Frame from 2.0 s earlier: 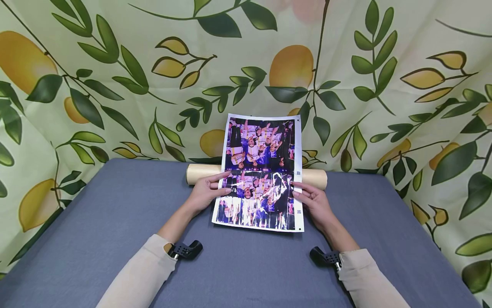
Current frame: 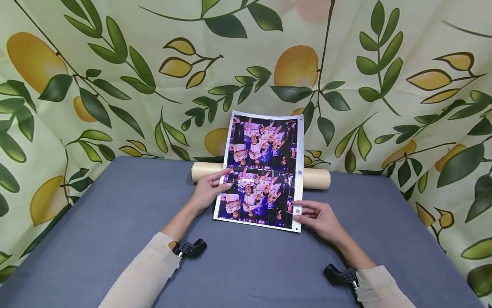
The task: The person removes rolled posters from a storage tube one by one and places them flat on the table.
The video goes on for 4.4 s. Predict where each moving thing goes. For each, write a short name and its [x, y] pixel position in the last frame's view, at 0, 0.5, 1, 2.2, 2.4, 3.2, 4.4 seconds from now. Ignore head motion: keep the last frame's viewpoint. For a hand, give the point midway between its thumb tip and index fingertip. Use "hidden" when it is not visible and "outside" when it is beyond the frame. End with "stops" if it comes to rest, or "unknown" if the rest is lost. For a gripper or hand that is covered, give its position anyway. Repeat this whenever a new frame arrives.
left hand: [232, 176] [233, 200] [233, 198] stops
right hand: [296, 212] [299, 210] [296, 211] [298, 210] [299, 209] [295, 208] [306, 192]

